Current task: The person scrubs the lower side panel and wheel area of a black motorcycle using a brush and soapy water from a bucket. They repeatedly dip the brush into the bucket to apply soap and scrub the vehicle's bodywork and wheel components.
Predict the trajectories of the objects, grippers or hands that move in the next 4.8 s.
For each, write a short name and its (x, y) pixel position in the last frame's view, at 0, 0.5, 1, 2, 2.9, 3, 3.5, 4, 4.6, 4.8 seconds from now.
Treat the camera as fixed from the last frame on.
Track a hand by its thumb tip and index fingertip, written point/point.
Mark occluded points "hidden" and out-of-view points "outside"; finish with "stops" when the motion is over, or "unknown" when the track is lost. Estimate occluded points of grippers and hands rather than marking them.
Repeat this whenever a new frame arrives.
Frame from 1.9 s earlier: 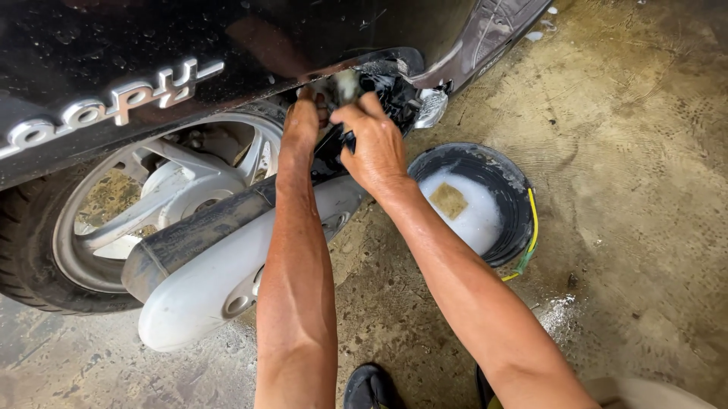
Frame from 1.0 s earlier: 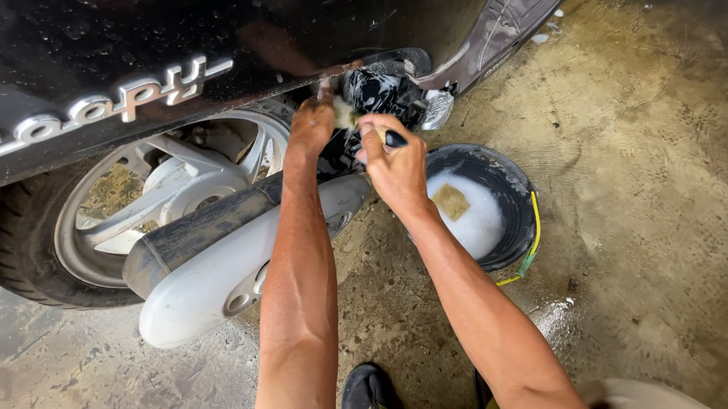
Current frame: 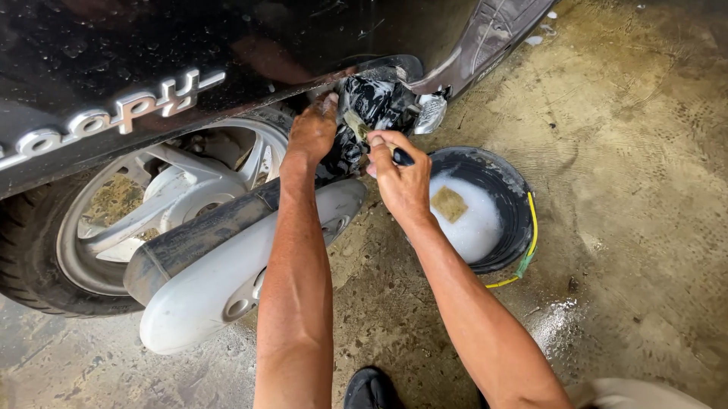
paintbrush with dark-tipped handle: (373, 136) (357, 142) (362, 134) (374, 142) (368, 136) (361, 143) (364, 137) (358, 141) (363, 148) (363, 154)
left hand: (332, 97)/(329, 110) (318, 111)/(316, 124) (309, 95)/(325, 127) (326, 95)/(324, 120) (329, 104)/(326, 131) (329, 124)/(324, 120) (330, 111)/(316, 116) (324, 121)/(312, 114) (329, 117)/(314, 108) (330, 117)/(315, 107)
right hand: (379, 144)/(369, 139) (363, 157)/(346, 151) (364, 153)/(349, 146) (378, 144)/(368, 138) (370, 139)/(363, 131) (364, 153)/(356, 143) (376, 188)/(366, 159) (371, 178)/(362, 164) (382, 169)/(371, 173) (382, 176)/(373, 174)

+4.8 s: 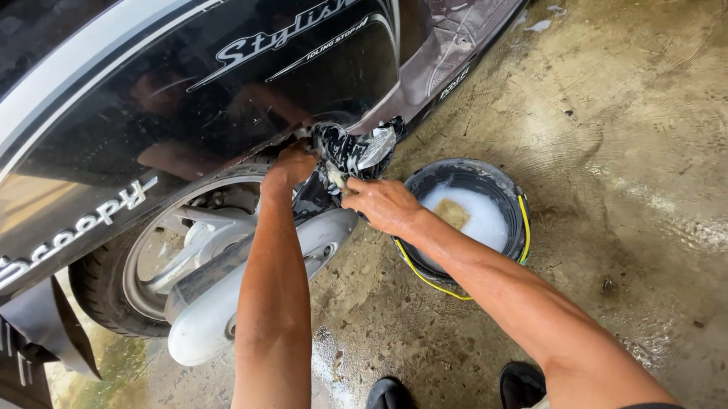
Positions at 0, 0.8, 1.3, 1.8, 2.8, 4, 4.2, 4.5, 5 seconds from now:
paintbrush with dark-tipped handle: (342, 185) (337, 174) (342, 163) (343, 179) (340, 183) (325, 182) (309, 174) (315, 164) (314, 163)
left hand: (315, 154)/(307, 145) (316, 151)/(311, 143) (317, 150)/(307, 141) (318, 152)/(309, 146) (322, 148)/(311, 142) (299, 135)/(309, 152) (308, 136)/(313, 144) (309, 138)/(315, 147) (317, 137)/(316, 144)
right hand: (364, 202)/(353, 203) (364, 191)/(346, 192) (367, 191)/(348, 192) (372, 203)/(348, 198) (365, 198)/(347, 198) (326, 191)/(318, 178) (313, 180)/(304, 177) (326, 172)/(314, 168) (319, 172)/(315, 169)

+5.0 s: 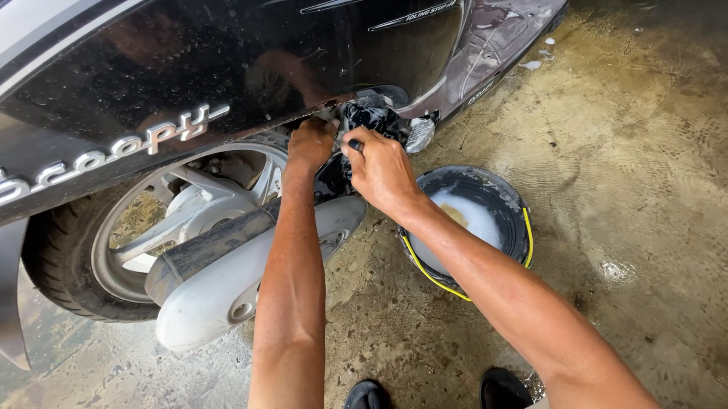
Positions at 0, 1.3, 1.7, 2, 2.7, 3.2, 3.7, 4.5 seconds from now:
paintbrush with dark-tipped handle: (348, 140) (334, 197) (329, 195) (349, 173) (350, 158) (342, 162) (337, 144) (300, 158)
left hand: (330, 123)/(324, 131) (322, 145)/(307, 172) (311, 128)/(322, 159) (303, 129)/(318, 158) (317, 118)/(328, 145) (316, 142)/(321, 148) (318, 129)/(319, 145) (281, 156)/(288, 168)
right hand: (352, 149)/(347, 146) (340, 203)/(329, 202) (336, 207)/(335, 209) (353, 180)/(345, 178) (357, 161)/(348, 160) (348, 162)/(338, 166) (343, 153)/(338, 149) (307, 159)/(310, 171)

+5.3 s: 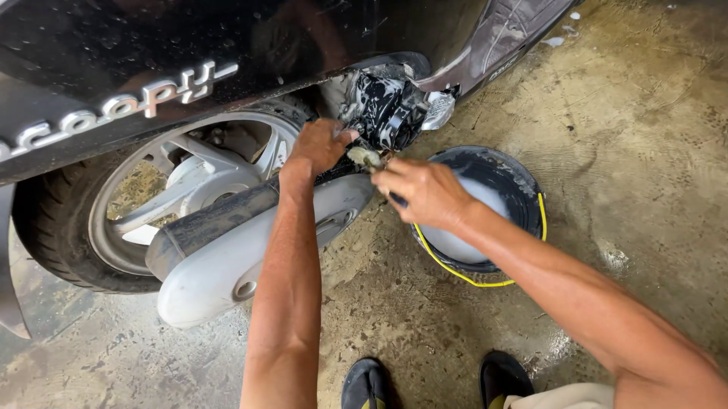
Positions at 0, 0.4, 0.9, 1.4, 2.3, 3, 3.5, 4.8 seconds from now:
paintbrush with dark-tipped handle: (378, 172) (378, 179) (402, 141) (397, 131) (370, 111) (372, 100) (367, 122) (378, 119)
left hand: (353, 135)/(342, 132) (356, 135)/(341, 133) (349, 145)/(340, 133) (358, 114)/(349, 104) (348, 104)/(333, 93) (344, 103)/(348, 93) (349, 101)/(344, 93) (339, 109)/(342, 104)
right hand: (387, 184)/(379, 184) (392, 193)/(385, 193) (399, 167)/(394, 165) (400, 158)/(394, 155) (368, 123)/(364, 108) (380, 135)/(366, 109) (374, 143)/(364, 129) (377, 130)/(370, 118)

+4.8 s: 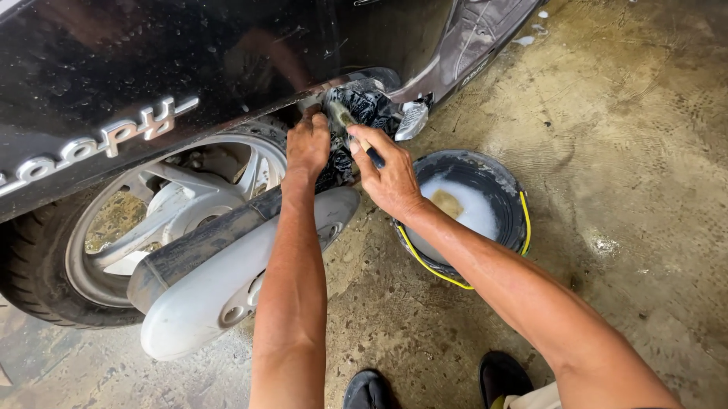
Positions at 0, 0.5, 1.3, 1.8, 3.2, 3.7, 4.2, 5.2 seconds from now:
paintbrush with dark-tipped handle: (356, 133) (352, 137) (349, 132) (349, 123) (332, 128) (351, 141) (359, 146) (363, 146)
left hand: (319, 125)/(322, 120) (323, 115)/(322, 122) (307, 105)/(317, 129) (322, 113)/(324, 108) (300, 111)/(311, 119) (321, 112)/(321, 112) (325, 116)/(323, 111) (333, 134)/(313, 146)
right hand: (356, 144)/(348, 133) (348, 144)/(341, 133) (343, 133)/(336, 130) (345, 137)/(341, 121) (349, 156)/(331, 132) (348, 148)/(344, 139) (358, 153)/(350, 146) (367, 158)/(355, 156)

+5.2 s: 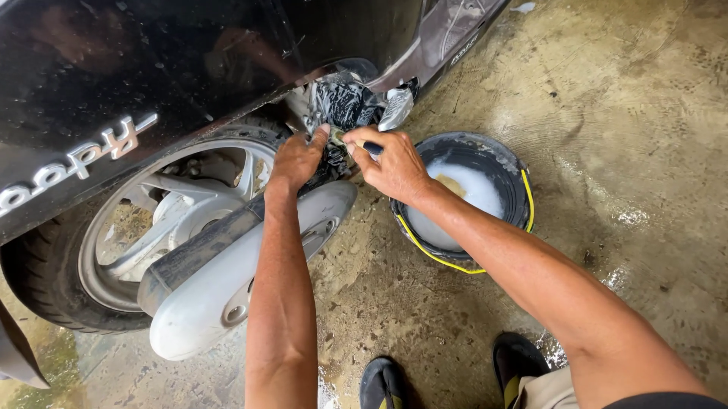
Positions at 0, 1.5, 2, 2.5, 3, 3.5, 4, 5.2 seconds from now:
paintbrush with dark-tipped handle: (353, 142) (345, 181) (344, 170) (346, 170) (347, 179) (368, 177) (361, 183) (328, 265)
left hand: (326, 131)/(310, 144) (325, 126)/(307, 158) (324, 134)/(311, 141) (309, 161)/(297, 171) (285, 208)/(265, 220) (282, 244)/(248, 241) (268, 236)/(242, 228) (237, 228)/(221, 234)
right hand: (357, 153)/(345, 152) (345, 186)/(331, 183) (348, 179)/(335, 175) (344, 176)/(338, 174) (347, 187)/(344, 183) (361, 168)/(371, 181) (359, 180)/(353, 185) (334, 266)/(334, 267)

